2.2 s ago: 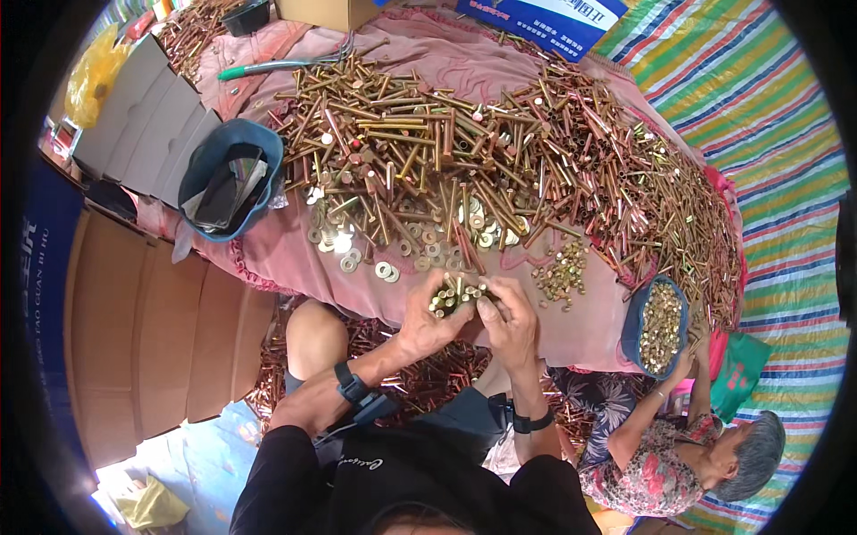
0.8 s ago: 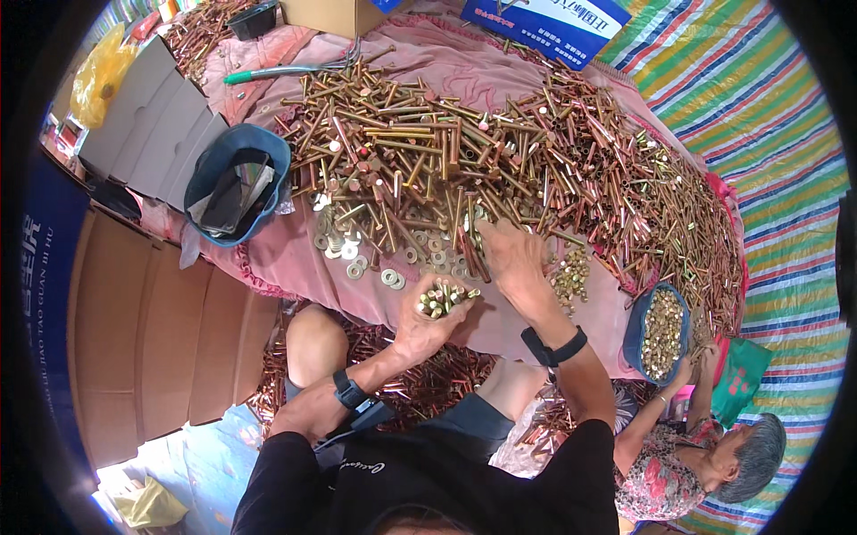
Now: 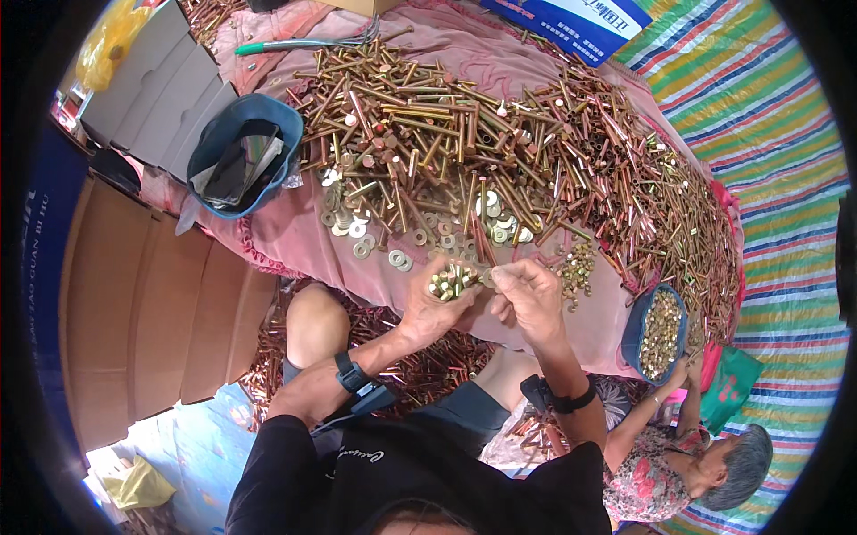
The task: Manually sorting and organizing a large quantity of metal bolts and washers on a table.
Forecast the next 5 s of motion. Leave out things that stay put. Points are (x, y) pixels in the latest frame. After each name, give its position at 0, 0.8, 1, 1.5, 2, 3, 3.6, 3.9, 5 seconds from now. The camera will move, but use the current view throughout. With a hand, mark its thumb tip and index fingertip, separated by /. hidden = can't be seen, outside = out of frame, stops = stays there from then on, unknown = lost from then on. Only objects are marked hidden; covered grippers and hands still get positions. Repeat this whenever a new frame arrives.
copper-colored bolt sleeve: (490, 273) (514, 246) (528, 251) (492, 271) hidden hidden hidden hidden hidden
small brass cone nut: hidden hidden hidden hidden hidden (552, 246) (496, 267) (488, 269) (495, 281)
right hand: (498, 271)/(492, 279) (511, 255)/(513, 254) (519, 262)/(521, 256) (493, 276)/(511, 242) (541, 263)/(545, 255) (550, 248)/(562, 242) (499, 274)/(497, 255) (495, 276)/(496, 263) (482, 290)/(497, 278)

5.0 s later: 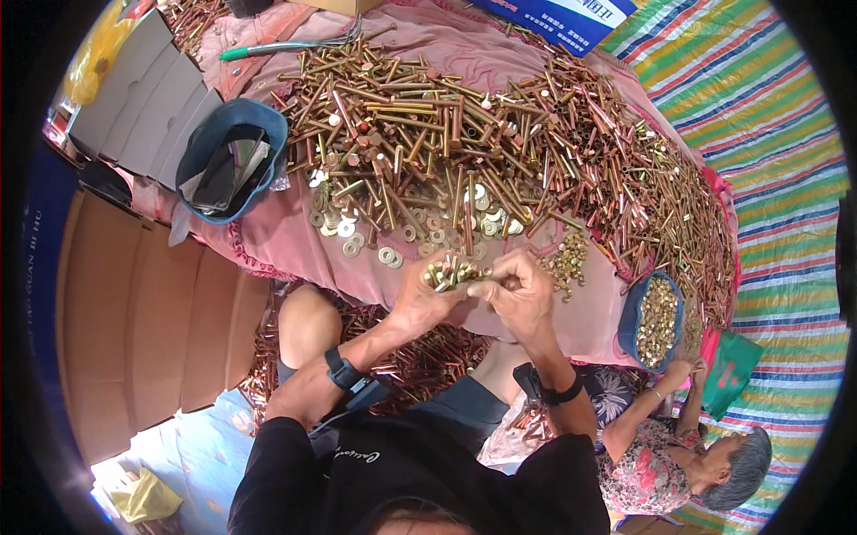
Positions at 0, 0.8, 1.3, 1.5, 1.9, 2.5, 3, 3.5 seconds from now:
copper-colored bolt sleeve: hidden (466, 231) (466, 231) (466, 231) (466, 231) (466, 231) (526, 225) (504, 261)
left hand: (469, 285)/(473, 262) (466, 295)/(467, 277) (467, 283)/(464, 271) (469, 287)/(465, 274) (471, 287)/(467, 273) (470, 293)/(474, 280) (467, 291)/(468, 278) (468, 291)/(466, 275)
right hand: (472, 284)/(487, 272) (481, 283)/(500, 274) (489, 253)/(494, 254) (474, 243)/(482, 240) (509, 257)/(502, 264) (493, 242)/(494, 244) (512, 233)/(510, 235) (500, 269)/(542, 227)

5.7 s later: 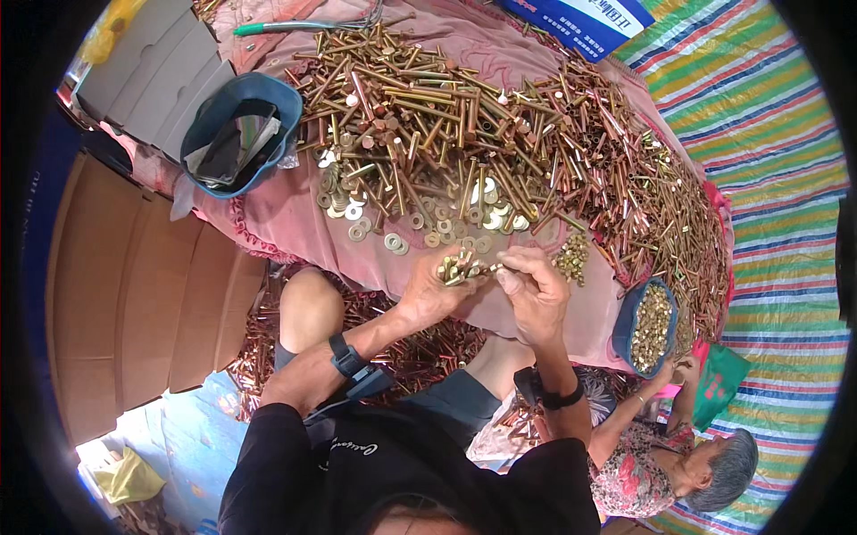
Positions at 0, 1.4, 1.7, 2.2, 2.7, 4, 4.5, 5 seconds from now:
copper-colored bolt sleeve: (486, 270) (497, 278) (510, 294) (579, 221) hidden hidden hidden hidden
long brass-colored bolt: hidden hidden hidden hidden hidden (567, 174) (582, 207) (563, 216)
right hand: (499, 275)/(501, 260) (479, 287)/(496, 278) (513, 285)/(521, 288) (582, 219)/(586, 221) (589, 176)/(605, 161) (572, 189)/(564, 179) (575, 208)/(575, 211) (556, 228)/(563, 225)

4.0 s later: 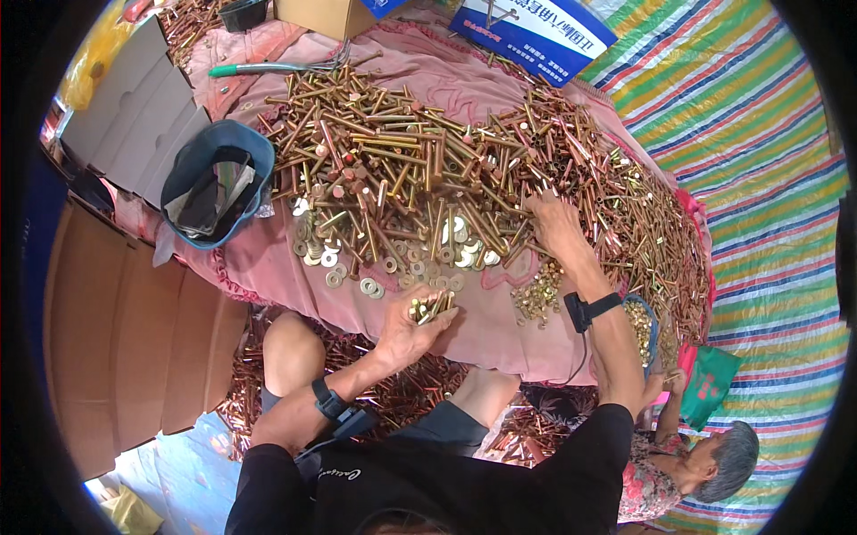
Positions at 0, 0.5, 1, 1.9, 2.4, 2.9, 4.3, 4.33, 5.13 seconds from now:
long brass-colored bolt: (534, 203) (551, 235) (533, 245) hidden hidden hidden hidden hidden hidden
few long brass-colored bolts: hidden hidden hidden hidden hidden hidden (479, 227) (477, 227) (490, 257)
right hand: (540, 217)/(532, 209) (545, 236)/(545, 239) (527, 257)/(535, 253) (526, 247)/(531, 257) (532, 275)/(528, 264) (528, 254)/(525, 237) (483, 245)/(495, 232) (482, 246)/(493, 233) (494, 280)/(502, 289)

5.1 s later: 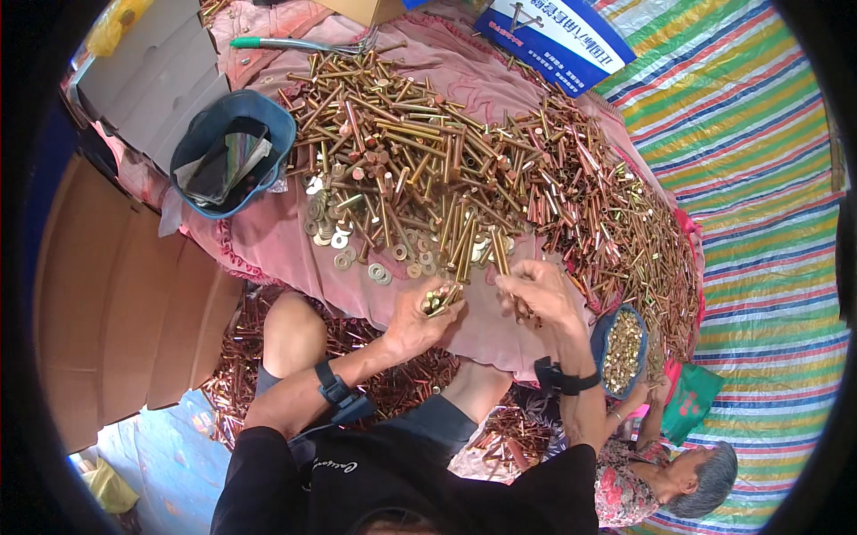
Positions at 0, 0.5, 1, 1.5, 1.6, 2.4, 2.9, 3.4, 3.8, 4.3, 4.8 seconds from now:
few long brass-colored bolts: (501, 254) (478, 268) (472, 252) (466, 248) (466, 248) hidden hidden hidden hidden hidden hidden
long brass-colored bolt: hidden hidden hidden (492, 214) (499, 212) (481, 268) stops
right hand: (500, 278)/(507, 287) (499, 270)/(501, 261) (486, 253)/(484, 253) (506, 228)/(513, 222) (512, 226)/(516, 222) (492, 245)/(492, 250) (518, 233)/(515, 223) (516, 230)/(512, 214) (502, 242)/(512, 228) (513, 246)/(516, 243) (527, 251)/(529, 248)

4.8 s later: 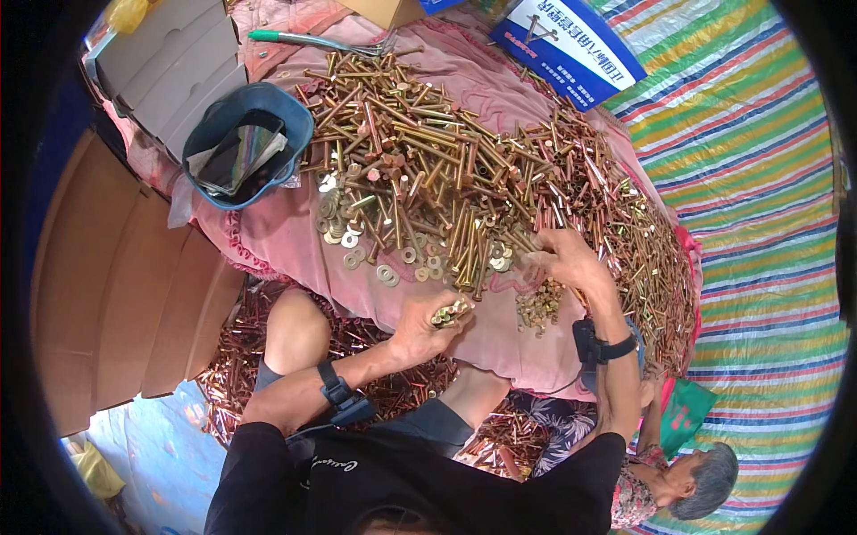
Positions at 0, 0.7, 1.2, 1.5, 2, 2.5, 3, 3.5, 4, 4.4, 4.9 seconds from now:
bunch of brass-colored bolts: (450, 314) (443, 312) (439, 319) (424, 324) (425, 314) (429, 309) (437, 311) (445, 318) (438, 320) (441, 315) (444, 313)
handful of copper-colored sleeves: hidden hidden hidden (536, 146) (536, 163) (534, 192) (534, 207) (517, 234) stops
copper-colored bolt sleeve: hidden hidden hidden hidden hidden hidden hidden (564, 248) (557, 272) (540, 295) (544, 307)
left hand: (462, 322)/(468, 308) (455, 323)/(463, 305) (448, 327)/(461, 311) (444, 336)/(450, 318) (447, 325)/(450, 313) (451, 320)/(453, 309) (456, 322)/(459, 305) (461, 324)/(462, 313) stops
right hand: (530, 259)/(532, 256) (543, 255)/(543, 254) (561, 175)/(568, 156) (534, 145)/(546, 127) (531, 155)/(534, 148) (539, 186)/(536, 185) (535, 207)/(534, 215) (568, 257)/(569, 247) (552, 278)/(558, 277) (543, 291)/(544, 289) (540, 307)/(545, 294)

